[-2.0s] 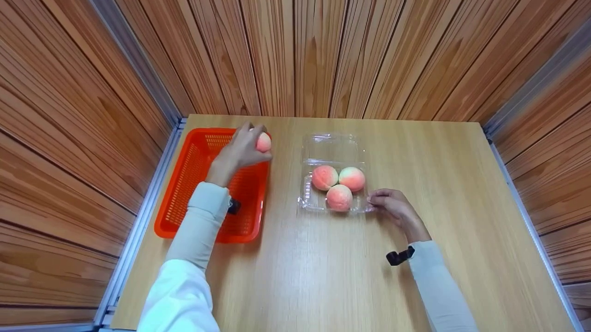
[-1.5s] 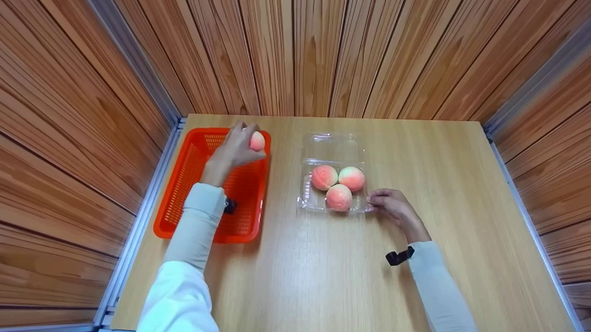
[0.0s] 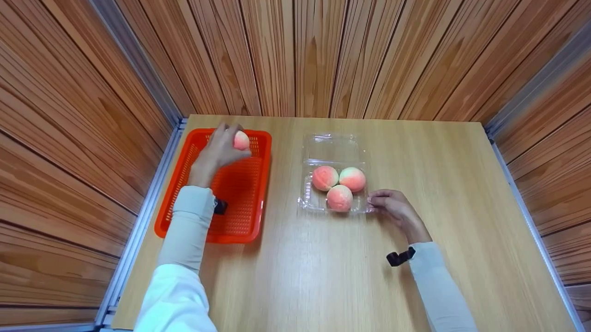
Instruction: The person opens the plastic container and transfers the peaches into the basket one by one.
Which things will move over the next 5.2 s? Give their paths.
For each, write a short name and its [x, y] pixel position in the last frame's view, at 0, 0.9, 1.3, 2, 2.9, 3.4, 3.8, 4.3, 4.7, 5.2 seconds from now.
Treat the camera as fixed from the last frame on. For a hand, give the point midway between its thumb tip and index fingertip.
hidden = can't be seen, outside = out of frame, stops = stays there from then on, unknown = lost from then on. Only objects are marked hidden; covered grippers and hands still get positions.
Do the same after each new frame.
pink and cream peach: [239, 141] [231, 142] [227, 142] [220, 143] [213, 147] [212, 151] [213, 154] [216, 156] [217, 158] [218, 161]
left hand: [251, 141] [242, 141] [237, 140] [230, 141] [224, 145] [222, 147] [222, 151] [222, 151] [224, 153] [225, 157]

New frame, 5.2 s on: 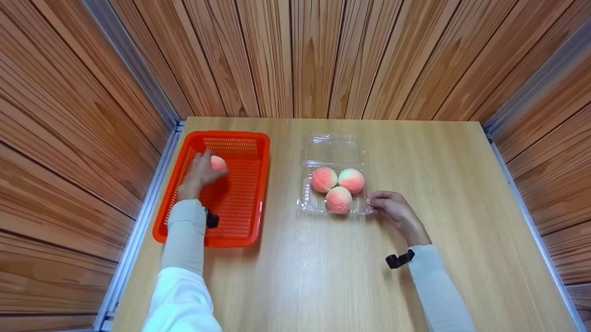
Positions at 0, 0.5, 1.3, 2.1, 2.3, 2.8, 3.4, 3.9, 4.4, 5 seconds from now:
pink and cream peach: [216, 164] [218, 168] [217, 172] [218, 175] stops
left hand: [224, 160] [226, 164] stops

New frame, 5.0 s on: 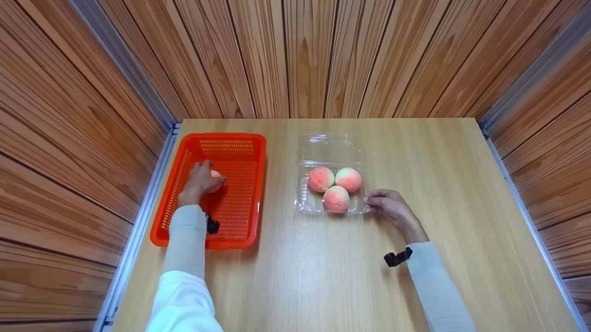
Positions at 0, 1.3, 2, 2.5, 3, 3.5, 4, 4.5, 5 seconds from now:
left hand: [223, 171] [224, 164] [226, 161] [227, 160] [228, 158] [231, 154] [235, 150] [238, 149] [241, 149]

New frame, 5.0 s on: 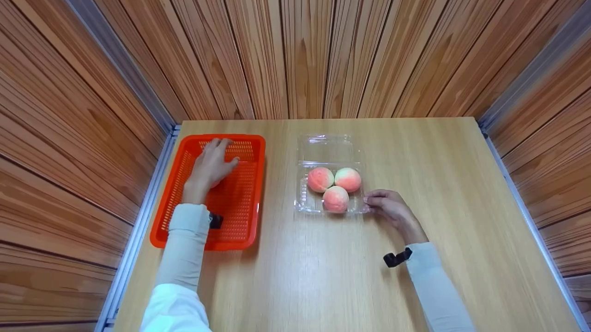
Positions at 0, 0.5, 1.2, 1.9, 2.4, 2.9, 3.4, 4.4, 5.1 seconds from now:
left hand: [240, 150] [243, 150] [248, 147] [255, 148] [260, 147] [264, 147] [269, 147] [281, 149] [286, 150]

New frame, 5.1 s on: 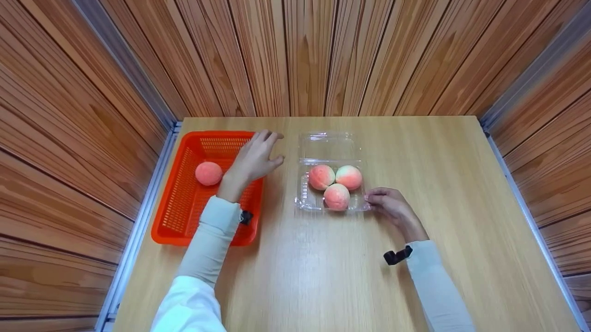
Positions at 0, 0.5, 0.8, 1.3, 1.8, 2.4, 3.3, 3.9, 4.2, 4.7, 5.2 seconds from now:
left hand: [288, 148] [294, 149] [297, 150] [303, 154] [308, 157] [314, 163] [321, 169] [325, 175] [328, 176] [331, 180] [331, 181]

